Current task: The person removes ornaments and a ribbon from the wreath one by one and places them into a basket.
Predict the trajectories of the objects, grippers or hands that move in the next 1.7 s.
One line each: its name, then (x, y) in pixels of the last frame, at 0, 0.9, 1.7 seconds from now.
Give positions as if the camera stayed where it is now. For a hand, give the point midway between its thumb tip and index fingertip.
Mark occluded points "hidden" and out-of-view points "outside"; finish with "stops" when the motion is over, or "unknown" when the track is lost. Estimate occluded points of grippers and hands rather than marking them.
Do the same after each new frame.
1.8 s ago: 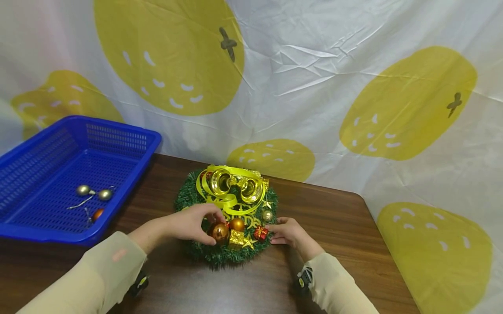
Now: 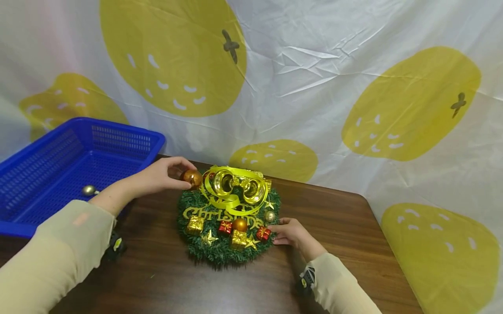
large shiny bronze ball ornament: (192, 179) (156, 160) hidden
left hand: (201, 178) (167, 159) unknown

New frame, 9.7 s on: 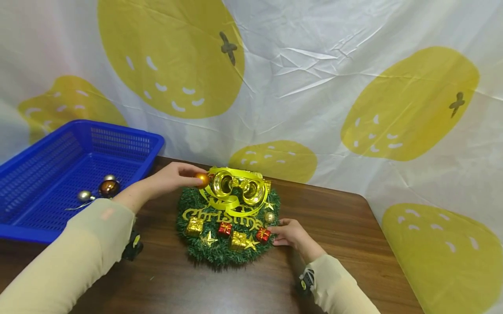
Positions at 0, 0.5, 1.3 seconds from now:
small orange ball ornament: (202, 180) (191, 170) hidden
left hand: (211, 177) (200, 167) unknown

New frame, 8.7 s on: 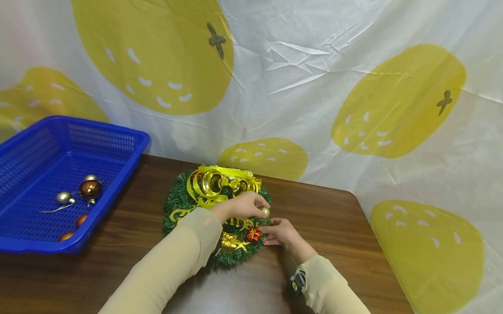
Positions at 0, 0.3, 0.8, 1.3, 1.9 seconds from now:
small pale gold ball ornament: (265, 212) (263, 208) (261, 197) (254, 189) hidden
left hand: (271, 209) (270, 205) (268, 195) (261, 188) unknown

